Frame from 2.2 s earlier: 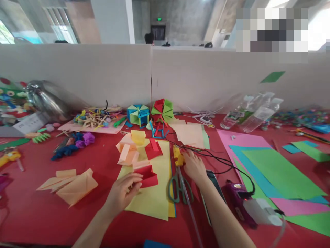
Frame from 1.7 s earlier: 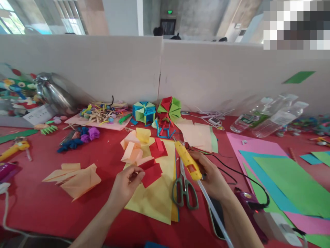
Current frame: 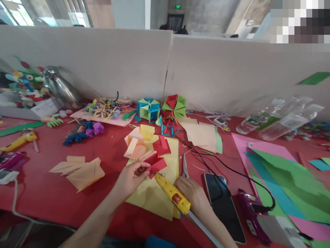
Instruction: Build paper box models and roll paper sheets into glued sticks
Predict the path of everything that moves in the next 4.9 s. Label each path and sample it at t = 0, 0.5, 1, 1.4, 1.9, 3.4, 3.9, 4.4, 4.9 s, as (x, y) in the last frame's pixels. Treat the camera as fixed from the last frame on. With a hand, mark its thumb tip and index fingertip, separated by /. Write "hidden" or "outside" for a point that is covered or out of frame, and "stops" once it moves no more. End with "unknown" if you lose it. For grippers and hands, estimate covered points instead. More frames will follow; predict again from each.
yellow hot glue gun: (173, 194) (178, 190) (183, 186) (186, 163) stops
blue paper box: (160, 242) (160, 242) (160, 242) (160, 242) (160, 242) (167, 212) (159, 191) (159, 184) (159, 182)
right hand: (174, 188)/(176, 193) (178, 188)/(180, 192) (181, 187)/(183, 187) (196, 170)/(192, 164) outside/(159, 233) (177, 202)/(166, 196) (165, 174)/(161, 175) (164, 168)/(165, 164) (163, 166)/(165, 162)

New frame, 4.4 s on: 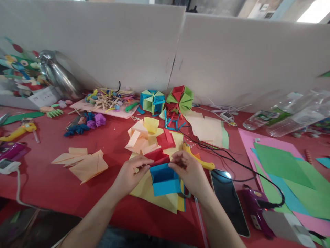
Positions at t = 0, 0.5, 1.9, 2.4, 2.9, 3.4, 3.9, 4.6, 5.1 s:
joined red and peach paper boxes: (156, 156) (156, 154) (155, 155) (155, 155) (156, 155) (157, 155) (158, 154) (166, 165) (162, 168)
blue paper box: (165, 179) (165, 177) (167, 177) (166, 179) (167, 183) (163, 183) (164, 184) (169, 203) (168, 211)
left hand: (150, 165)/(156, 162) (151, 168)/(157, 161) (152, 168)/(158, 164) (152, 169)/(158, 167) (158, 171)/(159, 165) (160, 167)/(160, 169) (161, 167)/(159, 171) (165, 184)/(165, 180) (164, 188)/(159, 189)
right hand: (170, 163)/(172, 159) (169, 161)/(171, 157) (170, 161)/(171, 157) (168, 162)/(164, 161) (168, 164)/(165, 166) (168, 164)/(165, 167) (174, 165)/(170, 157) (175, 180)/(170, 182) (168, 185)/(168, 190)

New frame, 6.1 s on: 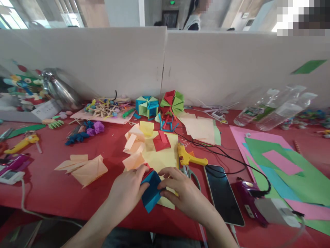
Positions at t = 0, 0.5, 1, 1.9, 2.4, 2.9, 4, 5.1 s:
yellow hot glue gun: (187, 157) (187, 157) (187, 157) (186, 155) (182, 188) (173, 188) (179, 182) (186, 158)
joined red and peach paper boxes: (138, 163) (120, 165) (125, 163) (124, 162) (122, 163) (122, 163) (123, 163) (126, 161)
blue paper box: (152, 191) (145, 189) (142, 175) (146, 172) (145, 170) (147, 170) (146, 175) (145, 170)
left hand: (144, 183)/(148, 171) (142, 179)/(143, 169) (142, 177)/(139, 175) (142, 176)/(145, 158) (144, 177)/(147, 157) (146, 179)/(149, 158) (144, 182)/(148, 161) (141, 177)/(143, 157)
right hand: (163, 191)/(158, 192) (154, 186)/(151, 189) (165, 144)/(163, 142) (195, 161)/(189, 151) (174, 191)/(173, 190) (169, 192)/(172, 192) (174, 185)/(180, 189) (185, 150)/(182, 146)

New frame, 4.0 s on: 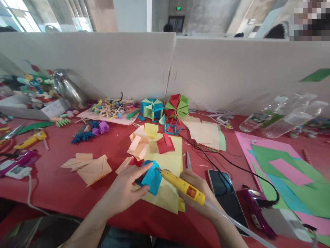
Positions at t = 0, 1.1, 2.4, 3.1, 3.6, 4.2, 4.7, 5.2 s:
yellow hot glue gun: (183, 186) (190, 163) (186, 158) stops
joined red and peach paper boxes: (128, 164) (131, 162) (135, 160) (134, 163) (135, 164) stops
red paper box: (165, 144) (165, 144) (175, 212) (168, 200) (167, 196) stops
left hand: (148, 184)/(153, 163) (145, 179)/(148, 159) (148, 184)/(153, 169) (150, 195)/(158, 176) (150, 195)/(159, 178) (148, 189)/(160, 177) (148, 189)/(160, 179) (149, 192)/(160, 183)
right hand: (178, 189)/(184, 193) (190, 154)/(186, 150) (173, 183)/(163, 187) (169, 176)/(170, 175) (167, 175)/(169, 173) (167, 174)/(169, 173) (167, 174)/(169, 172) (166, 175)/(167, 169)

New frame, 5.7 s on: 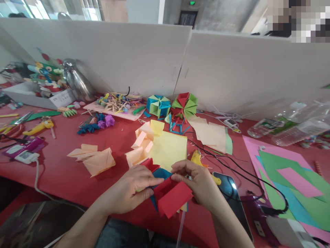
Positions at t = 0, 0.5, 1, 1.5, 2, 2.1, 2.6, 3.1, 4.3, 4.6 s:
joined red and peach paper boxes: (143, 162) (143, 162) (143, 162) (142, 161) (142, 163) (142, 163) (143, 163) (135, 160) hidden (129, 165)
blue paper box: (161, 174) (161, 175) (161, 175) (161, 173) (158, 177) (158, 177) (157, 179) (153, 171) hidden (149, 170)
red paper box: (173, 196) (172, 196) (173, 196) (170, 194) (166, 204) (165, 206) (166, 213) (164, 198) hidden (159, 172)
left hand: (153, 189)/(165, 183) (153, 190)/(165, 182) (153, 190)/(163, 180) (155, 184)/(162, 178) (161, 190)/(158, 189) (160, 189)/(157, 191) (159, 192)/(157, 197) (154, 179)/(150, 189) unknown
right hand: (172, 175)/(172, 169) (171, 175)/(171, 170) (172, 174)/(172, 170) (172, 174)/(171, 171) (169, 179)/(168, 178) (168, 181)/(167, 180) (165, 191)/(159, 187) (181, 183)/(176, 177) (190, 168)/(176, 163) (188, 170)/(177, 166)

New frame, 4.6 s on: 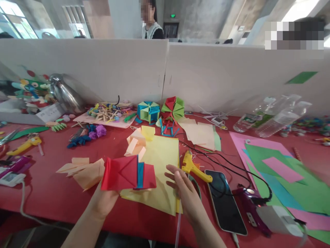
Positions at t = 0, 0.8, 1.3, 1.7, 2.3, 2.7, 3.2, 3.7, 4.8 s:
joined red and peach paper boxes: (120, 173) (141, 169) (139, 168) (134, 167) (133, 174) (131, 178) (130, 184) (127, 189) (129, 159)
blue paper box: (140, 175) (155, 169) (151, 168) (147, 165) (137, 166) (129, 163) (136, 167) (145, 170) (140, 164)
red paper box: (150, 176) (155, 190) (155, 189) (147, 181) (145, 175) (144, 173) (119, 167) (128, 169) (152, 163)
peach paper box: (136, 147) (136, 147) (136, 147) (136, 147) (136, 147) (136, 147) (133, 142) (166, 131) (170, 186)
left hand: (119, 171)/(124, 166) (153, 181)/(149, 175) (146, 182)/(149, 182) (142, 181)/(147, 186) (139, 172)/(140, 172) (138, 175)/(137, 176) (112, 174)/(111, 179) (117, 168)/(109, 179) (145, 160)/(144, 156)
right hand: (177, 170)/(168, 168) (173, 192)/(171, 175) (163, 193)/(164, 176) (154, 182)/(151, 167) (146, 169)/(142, 162) (149, 156)/(144, 151) (134, 146)/(129, 148) (174, 123)/(169, 121) (197, 169)/(193, 158)

